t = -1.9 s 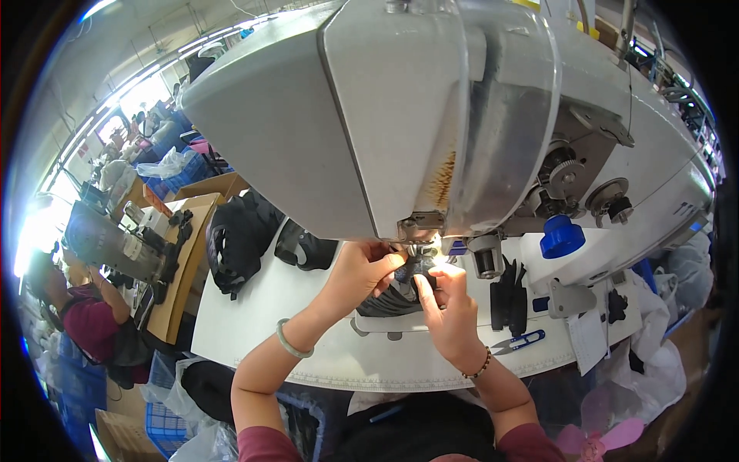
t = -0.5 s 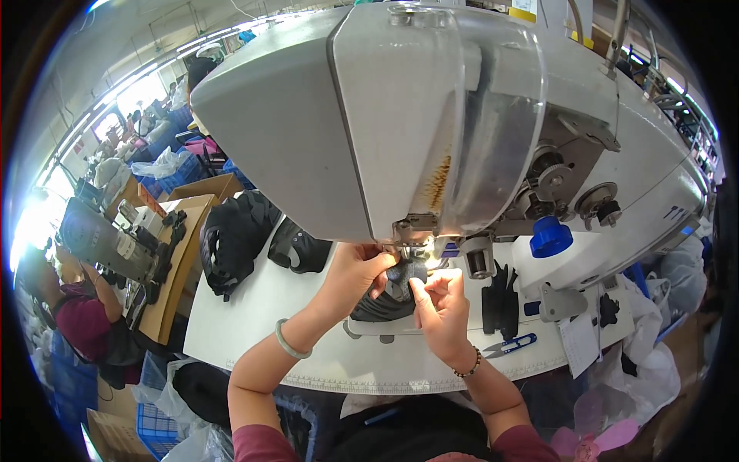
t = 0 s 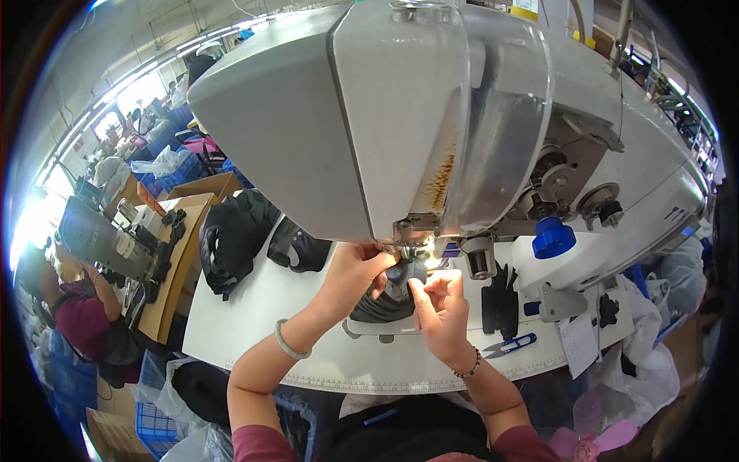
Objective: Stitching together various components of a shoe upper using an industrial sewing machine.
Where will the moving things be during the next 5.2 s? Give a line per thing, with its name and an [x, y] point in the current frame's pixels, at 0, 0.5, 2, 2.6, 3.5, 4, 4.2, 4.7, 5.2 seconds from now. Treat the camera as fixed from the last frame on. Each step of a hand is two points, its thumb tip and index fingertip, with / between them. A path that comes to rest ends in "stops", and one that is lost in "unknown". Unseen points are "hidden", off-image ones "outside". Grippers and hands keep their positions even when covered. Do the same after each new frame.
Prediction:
black shoe upper: [388, 297] [384, 301] [305, 325] [318, 332] [308, 325] [245, 312] [233, 284] [229, 288] [230, 237]
left hand: [393, 255]/[395, 256] [384, 242]/[388, 242] [298, 330]/[293, 284] [310, 341]/[300, 303] [265, 326]/[242, 316] [239, 331]/[229, 300] [227, 341]/[211, 304] [205, 322]/[202, 300] [199, 255]/[193, 245]
right hand: [413, 288]/[430, 285] [413, 282]/[435, 282] [324, 324]/[320, 311] [354, 357]/[338, 357] [343, 344]/[344, 328] [319, 389]/[309, 380] [322, 383]/[310, 377] [328, 388]/[302, 377] [346, 372]/[329, 371]

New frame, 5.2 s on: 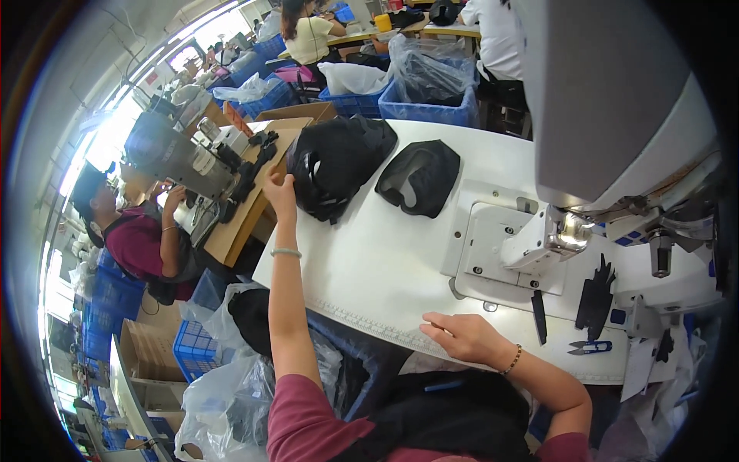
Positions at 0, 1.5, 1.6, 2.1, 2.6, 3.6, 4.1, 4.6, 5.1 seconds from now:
black shoe upper: [418, 178] [538, 259] [540, 259] [536, 248] [537, 256] stops
left hand: [295, 178]/[289, 167] [526, 208]/[519, 223] [527, 208]/[522, 221] [523, 192]/[522, 199] [505, 329]/[515, 327] [511, 316]/[532, 305] [525, 324]/[547, 311] [540, 330]/[553, 315] [538, 319]/[547, 310]
right hand: [440, 334]/[425, 329] [546, 260]/[545, 266] [548, 261]/[546, 267] [550, 317]/[555, 309] [537, 323]/[540, 323] [535, 323]/[538, 322] [539, 332]/[538, 330] [549, 329]/[554, 325] [551, 316]/[560, 315]

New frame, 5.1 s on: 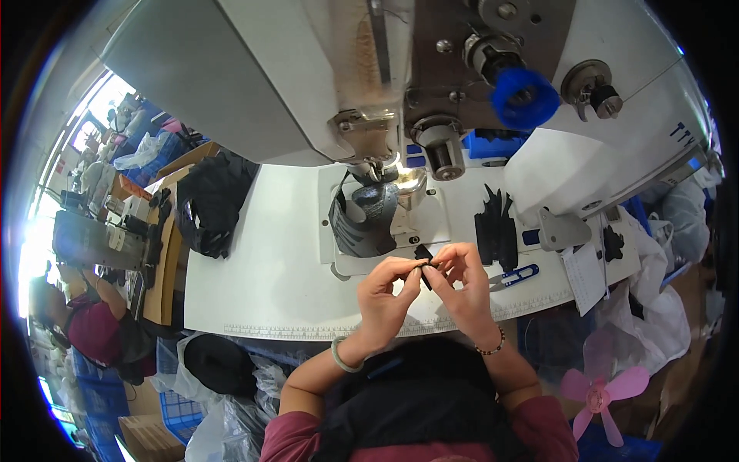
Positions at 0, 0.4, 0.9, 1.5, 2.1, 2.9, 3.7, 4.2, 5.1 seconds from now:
black shoe upper: [365, 217] [365, 217] [365, 217] [372, 225] [369, 218] [367, 222] [367, 237] [304, 261] [295, 287]
small black fabric strip: [425, 267] [424, 267] [401, 244] [382, 202] [379, 198] hidden hidden hidden hidden
left hand: [420, 274]/[424, 262] [415, 274]/[414, 272] [377, 246]/[374, 241] [360, 193]/[364, 198] [367, 195]/[370, 199] [359, 175]/[367, 179] [375, 182]/[375, 190] [302, 268]/[300, 223] [287, 261]/[273, 236]
right hand: [431, 266]/[441, 260] [428, 285]/[428, 256] [410, 269]/[418, 238] [395, 221]/[409, 226] [395, 228]/[388, 199] [388, 211]/[392, 198] [391, 222]/[405, 222] [336, 265]/[330, 234] [346, 289]/[321, 286]

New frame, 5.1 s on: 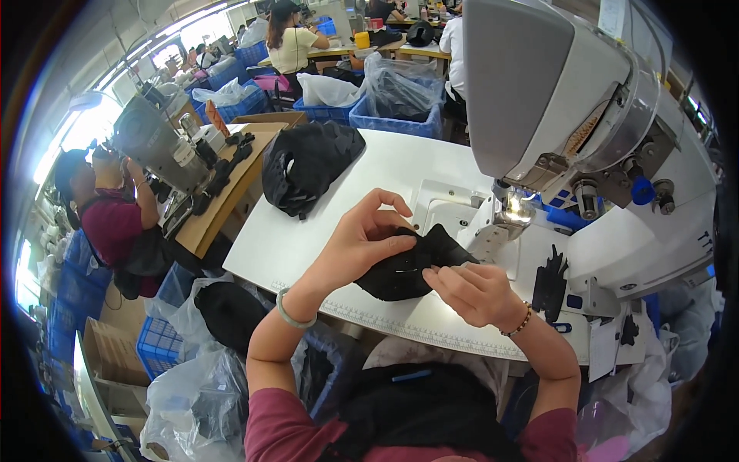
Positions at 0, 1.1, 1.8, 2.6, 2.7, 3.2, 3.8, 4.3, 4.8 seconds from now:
black shoe upper: [411, 266] [301, 172] hidden hidden hidden hidden hidden hidden hidden
stack of black shoe uppers: [309, 167] [309, 167] [298, 169] [344, 220] [335, 224] [323, 235] [338, 236] [352, 218] [349, 232]
left hand: [409, 241]/[404, 215] [252, 174]/[256, 171] [266, 161]/[270, 171] [281, 270]/[291, 250] [307, 274]/[289, 244] [322, 277]/[306, 249] [314, 252]/[326, 236] [307, 252]/[337, 233] [308, 252]/[332, 241]
right hand: [443, 285]/[429, 274] [290, 242]/[291, 233] [318, 142]/[314, 146] [338, 263]/[332, 247] [330, 271]/[323, 253] [337, 309]/[329, 247] [341, 264]/[336, 247] [319, 247]/[341, 217] [359, 188]/[374, 169]

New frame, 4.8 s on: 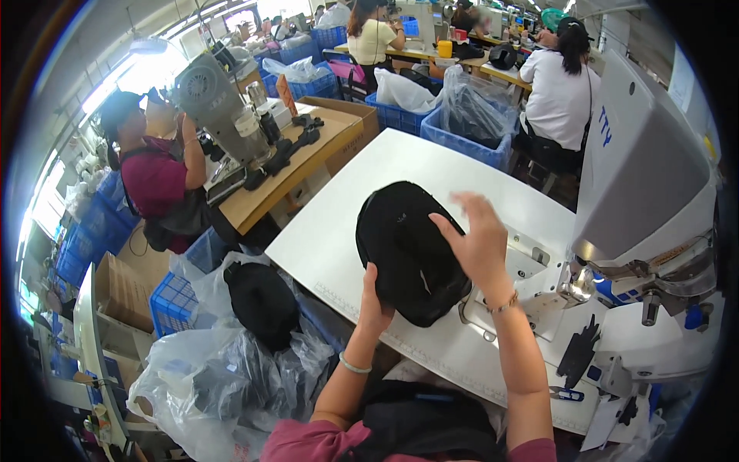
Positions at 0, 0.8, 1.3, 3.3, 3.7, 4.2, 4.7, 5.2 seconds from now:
stack of black shoe uppers: [413, 252] [418, 255] [414, 252] [374, 273] [374, 273] [382, 257] [393, 249] [418, 226]
stack of black shoe uppers: [262, 303] [262, 303] [265, 300] [370, 184] [404, 229] [414, 232] [419, 240] hidden
left hand: [367, 262]/[392, 255] [385, 272]/[395, 266] [232, 303]/[221, 309] [344, 177]/[368, 159] [340, 230]/[350, 224] [389, 225]/[381, 181] [354, 192]/[363, 219] [391, 211]/[395, 197]
right hand: [442, 215]/[460, 198] [423, 333]/[425, 306] [426, 326]/[421, 305] [443, 242]/[434, 227] [455, 207]/[448, 207] [435, 216]/[433, 212] [414, 199]/[412, 227] [415, 191]/[410, 202]

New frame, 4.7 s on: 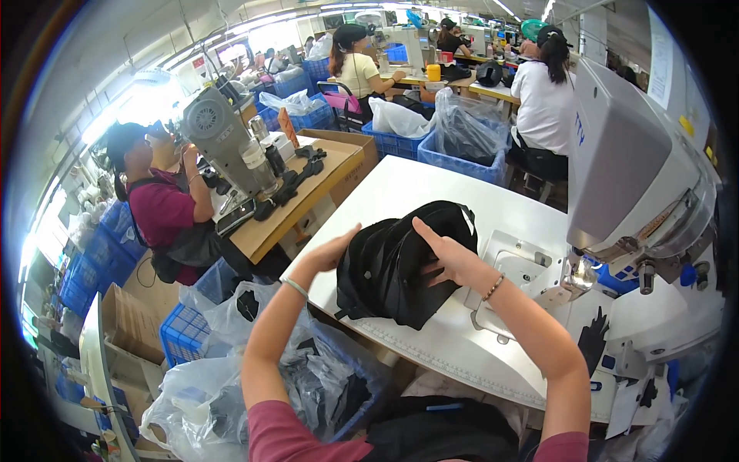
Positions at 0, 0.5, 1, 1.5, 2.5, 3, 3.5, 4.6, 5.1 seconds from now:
stack of black shoe uppers: [402, 268] [423, 243] [424, 227] [432, 230] [434, 247] [438, 247] [442, 248] [432, 217] [467, 134]
large white plastic bag: [196, 410] [196, 410] [196, 410] [196, 410] [214, 429] [222, 433] [208, 417] stops
clear plastic bag: [323, 379] [323, 379] [323, 379] [323, 379] [323, 379] [323, 379] [323, 379] [319, 366] [251, 313]
left hand: [359, 219]/[370, 244] [398, 233]/[399, 220] [412, 264]/[403, 247] [395, 231]/[378, 203] [212, 384]/[197, 388] [193, 420]/[195, 429] [266, 346]/[263, 341] [292, 324]/[285, 325] [218, 324]/[217, 325]
right hand: [418, 219]/[417, 247] [419, 212]/[413, 223] [435, 231]/[433, 218] [432, 262]/[446, 227] [462, 221]/[448, 220] [469, 221]/[454, 222] [471, 223]/[458, 223] [453, 201]/[442, 197] [444, 161]/[457, 160]

